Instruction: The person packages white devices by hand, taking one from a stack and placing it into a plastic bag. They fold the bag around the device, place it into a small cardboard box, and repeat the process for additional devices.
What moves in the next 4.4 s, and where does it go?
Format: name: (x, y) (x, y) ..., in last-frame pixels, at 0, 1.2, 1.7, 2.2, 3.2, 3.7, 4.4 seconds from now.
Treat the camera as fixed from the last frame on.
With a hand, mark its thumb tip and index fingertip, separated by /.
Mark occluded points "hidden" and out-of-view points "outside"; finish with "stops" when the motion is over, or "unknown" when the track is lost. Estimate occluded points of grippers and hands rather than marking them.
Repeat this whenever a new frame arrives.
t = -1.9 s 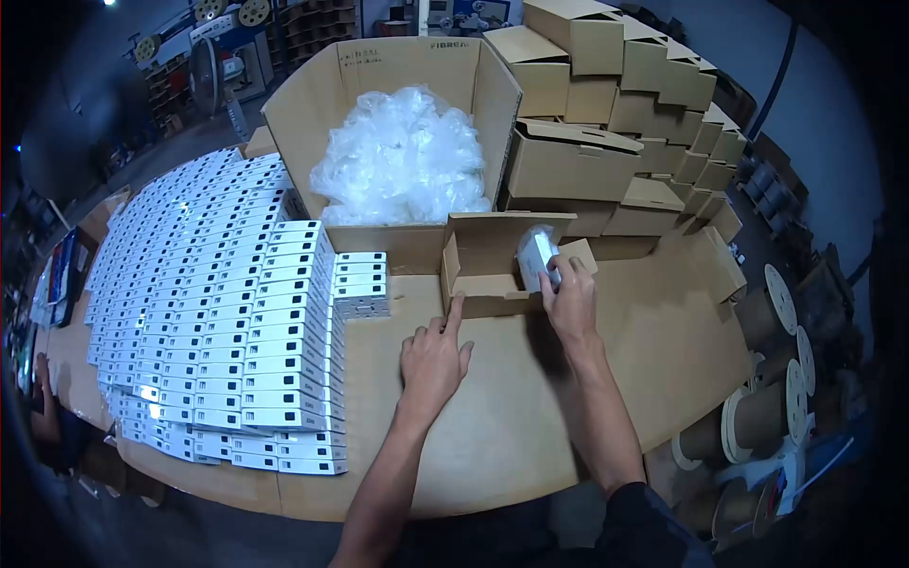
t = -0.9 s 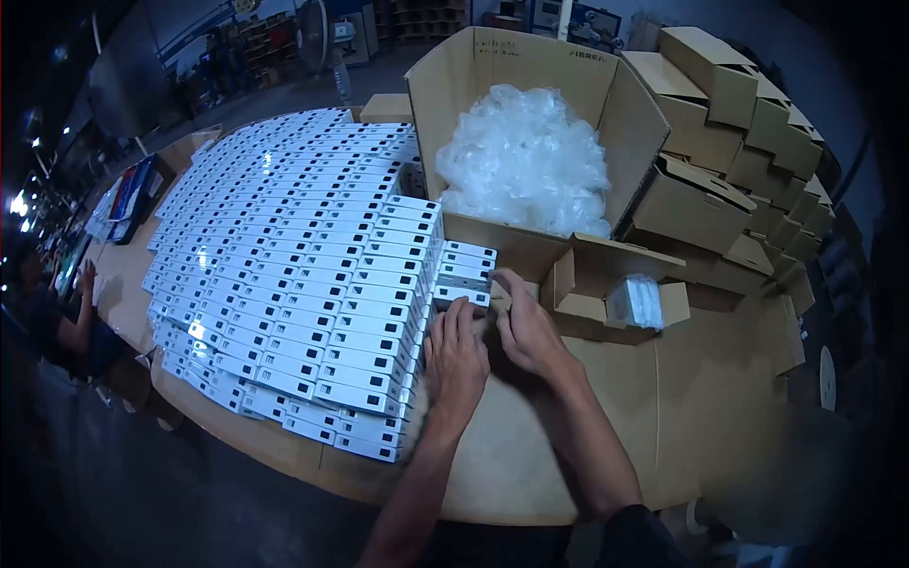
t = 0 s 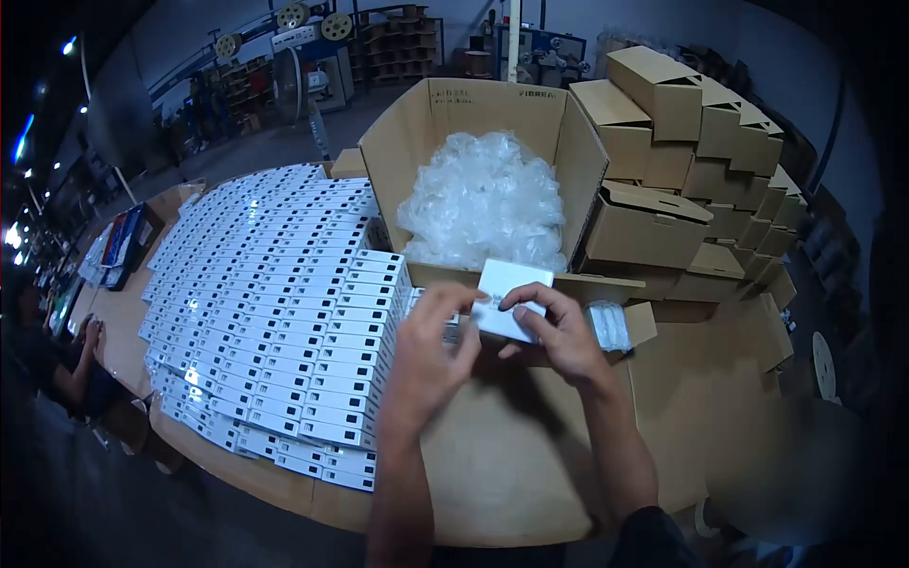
white square device: (511, 298) (472, 140) (540, 127) (549, 118) (549, 457) (543, 468) (536, 476)
clear plastic bag: hidden (461, 154) (502, 131) (501, 113) (496, 462) (485, 489) (500, 497)
left hand: (476, 326)/(478, 296) (448, 130)/(448, 128) (449, 129)/(440, 121) (467, 113)/(446, 115) (452, 454)/(454, 438) (471, 483)/(453, 466) (497, 487)/(493, 486)
right hand: (517, 309)/(503, 307) (461, 159)/(469, 153) (514, 138)/(526, 136) (519, 121)/(526, 127) (525, 476)/(523, 476) (516, 488)/(522, 483) (512, 494)/(519, 489)

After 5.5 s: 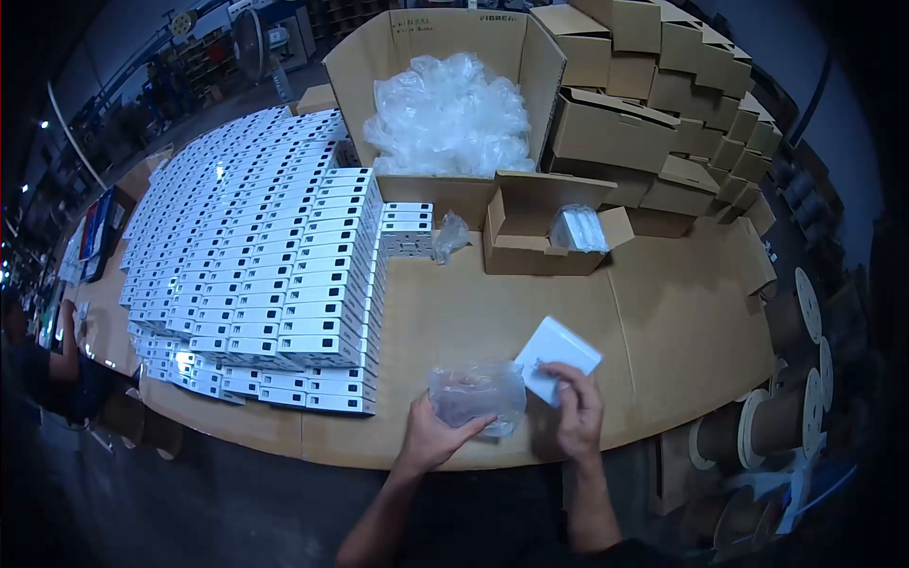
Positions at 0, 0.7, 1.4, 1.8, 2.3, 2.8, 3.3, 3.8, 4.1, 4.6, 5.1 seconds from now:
white square device: (557, 361) (494, 365) (468, 367) (477, 380) (478, 368) (484, 364) (479, 365) (483, 379) (491, 377) (528, 308) (566, 219)
clear plastic bag: (477, 396) (489, 410) (471, 405) (477, 385) (478, 368) (481, 364) (476, 365) (476, 377) (485, 377) (521, 306) (563, 214)
left hand: (491, 418)/(472, 385) (493, 418)/(472, 384) (435, 382)/(455, 371) (434, 372)/(447, 337) (430, 358)/(451, 335) (465, 365)/(464, 342) (441, 351)/(458, 356) (432, 354)/(424, 330) (477, 390)/(482, 368) (504, 343)/(487, 291) (505, 298)/(500, 244)
right hand: (560, 382)/(546, 366) (529, 375)/(504, 367) (515, 371)/(513, 344) (522, 367)/(518, 362) (521, 358)/(519, 352) (501, 369)/(500, 356) (492, 393)/(486, 367) (498, 391)/(495, 363) (509, 390)/(505, 357) (569, 328)/(569, 316) (577, 232)/(585, 224)

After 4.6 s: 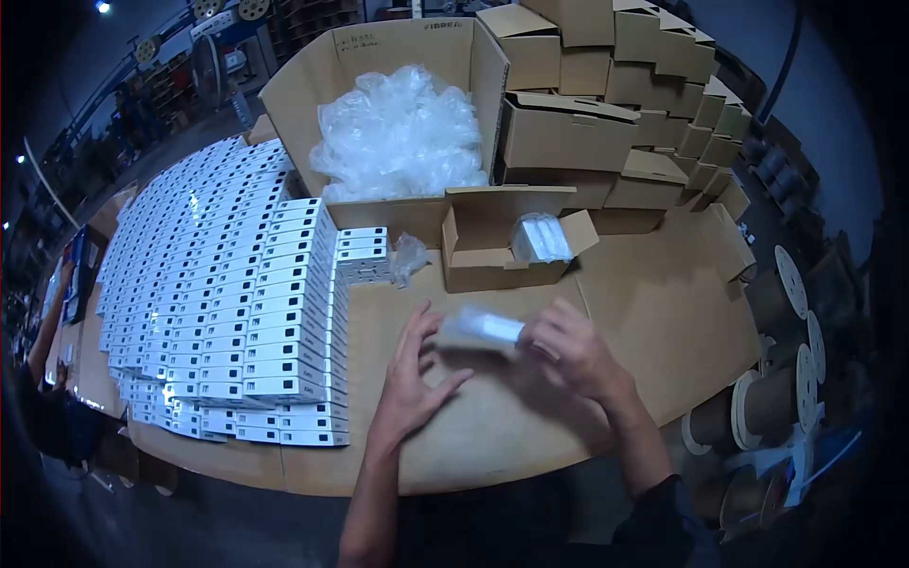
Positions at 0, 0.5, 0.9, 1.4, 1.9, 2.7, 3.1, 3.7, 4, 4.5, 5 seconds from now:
white square device: (490, 328) (525, 229) (520, 240) stops
clear plastic bag: (483, 327) (522, 225) (520, 237) stops
white square device: (362, 256) (362, 256) (362, 256) (362, 256) (366, 272) (445, 202) (477, 244) (480, 372) (469, 394) (473, 386) (485, 385)
clear plastic bag: (408, 258) (408, 258) (408, 258) (408, 258) (408, 258) (406, 255) (407, 290) (450, 412) (446, 422) (447, 410) (464, 424)
left hand: (465, 369)/(442, 317) (466, 318)/(455, 265) (461, 315)/(457, 264) (400, 295)/(390, 267) (372, 285)/(367, 261) (399, 278)/(379, 272) (403, 300)/(400, 304) (432, 408)/(415, 425) (416, 399)/(404, 394) (414, 407)/(421, 415) (453, 409)/(450, 403)
right hand: (530, 349)/(528, 339) (536, 244)/(543, 236) (527, 247)/(531, 242) (526, 238)/(528, 216) (393, 285)/(378, 251) (444, 228)/(420, 216) (453, 290)/(454, 247) (480, 404)/(475, 397) (461, 426)/(462, 420) (467, 409)/(463, 410) (472, 412)/(476, 411)

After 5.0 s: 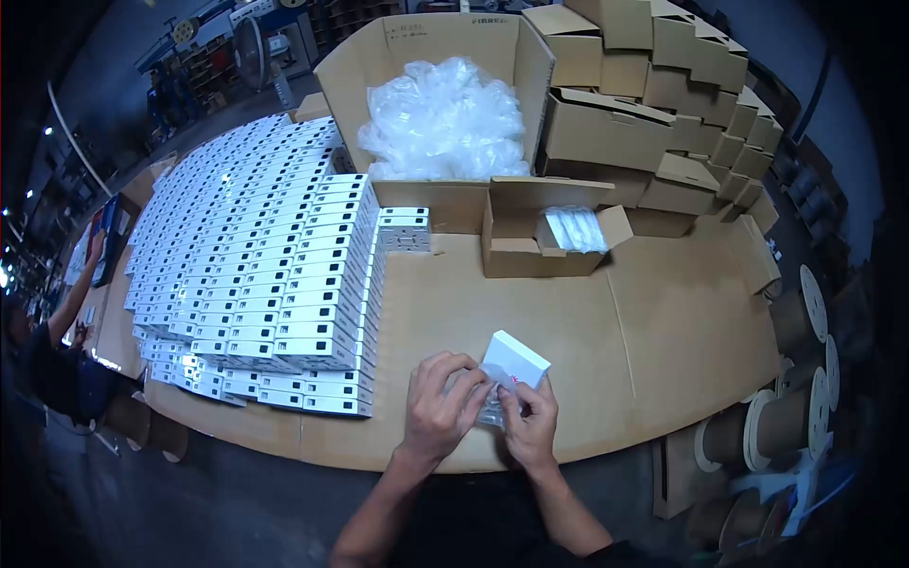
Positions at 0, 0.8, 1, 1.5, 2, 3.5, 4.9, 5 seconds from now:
white square device: (513, 366) (512, 385) (538, 370) (576, 331) (497, 353) (465, 353) (474, 377) (473, 379)
clear plastic bag: (489, 403) (471, 420) (483, 392) (479, 394) (478, 398) (467, 391) (471, 375) (470, 376)
left hand: (482, 384)/(480, 376) (442, 360)/(442, 372) (408, 350)/(403, 334) (481, 410)/(463, 381) (485, 406)/(467, 376) (434, 374)/(453, 355) (441, 369)/(455, 358) (437, 364)/(458, 368)
right hand: (499, 390)/(502, 390) (508, 406)/(511, 408) (526, 390)/(522, 396) (593, 352)/(600, 327) (535, 366)/(510, 359) (508, 362)/(503, 344) (490, 371)/(477, 370) (494, 366)/(478, 365)

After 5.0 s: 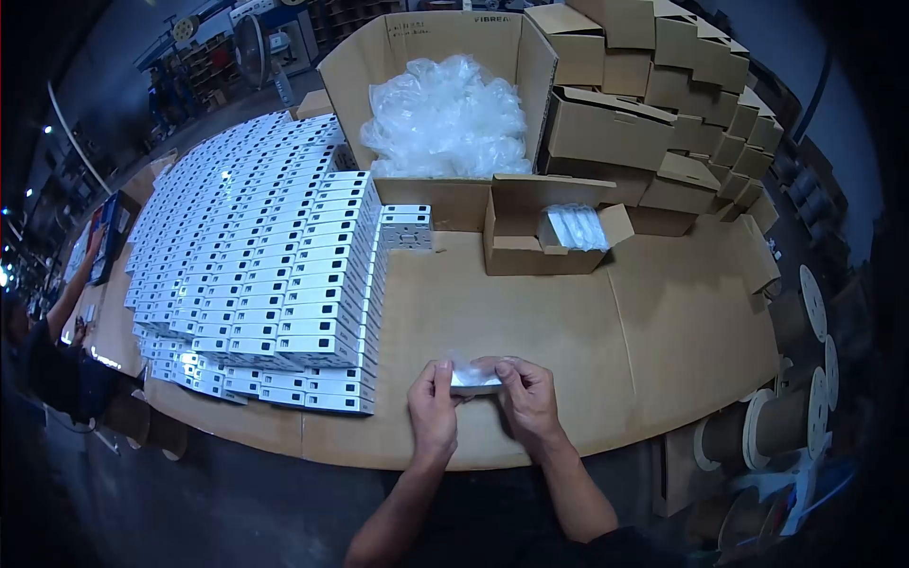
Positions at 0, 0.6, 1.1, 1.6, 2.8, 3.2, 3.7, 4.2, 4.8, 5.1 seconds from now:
white square device: (476, 376) (476, 381) (481, 376) (548, 227) stops
clear plastic bag: (473, 373) (468, 375) (476, 376) (542, 224) stops
white square device: (406, 220) (406, 220) (406, 220) (406, 220) (406, 220) (406, 234) (437, 232) (490, 98) (507, 225) (513, 343)
clear plastic bag: hidden hidden hidden hidden hidden hidden hidden (404, 104) (465, 268) (487, 392)
left hand: (439, 361)/(460, 365) (432, 359)/(439, 345) (469, 388)/(467, 367) (488, 314)/(476, 259) (417, 256)/(402, 219) (415, 253)/(409, 224) (442, 262)/(442, 236) (415, 112)/(406, 101) (431, 259)/(424, 252) (476, 391)/(470, 377)
right hand: (496, 363)/(480, 362) (487, 393)/(480, 368) (498, 390)/(485, 363) (576, 251)/(581, 248) (487, 247)/(480, 231) (445, 252)/(442, 199) (455, 214)/(442, 204) (481, 101)/(465, 96) (497, 242)/(490, 251) (510, 358)/(514, 372)

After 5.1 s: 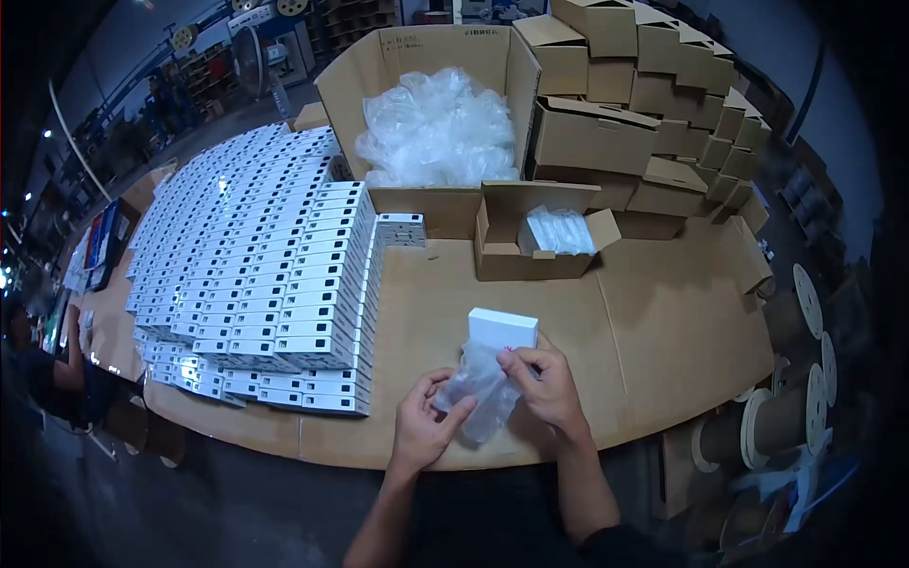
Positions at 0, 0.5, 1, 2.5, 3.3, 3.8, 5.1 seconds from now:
white square device: (501, 342) (504, 364) (503, 376) (498, 340) (435, 343) (454, 354) (459, 376)
clear plastic bag: (477, 390) (466, 386) (475, 406) (459, 394) (454, 393) (454, 391) (457, 376)
left hand: (467, 389)/(461, 377) (418, 378)/(421, 378) (474, 398)/(468, 392) (465, 409)/(448, 385) (461, 403)/(450, 382) (429, 382)/(441, 365) (440, 373)/(444, 357)
right hand: (498, 357)/(503, 371) (492, 387)/(492, 388) (487, 402)/(495, 395) (513, 361)/(526, 323) (472, 342)/(441, 336) (480, 352)/(459, 331) (469, 375)/(465, 365)

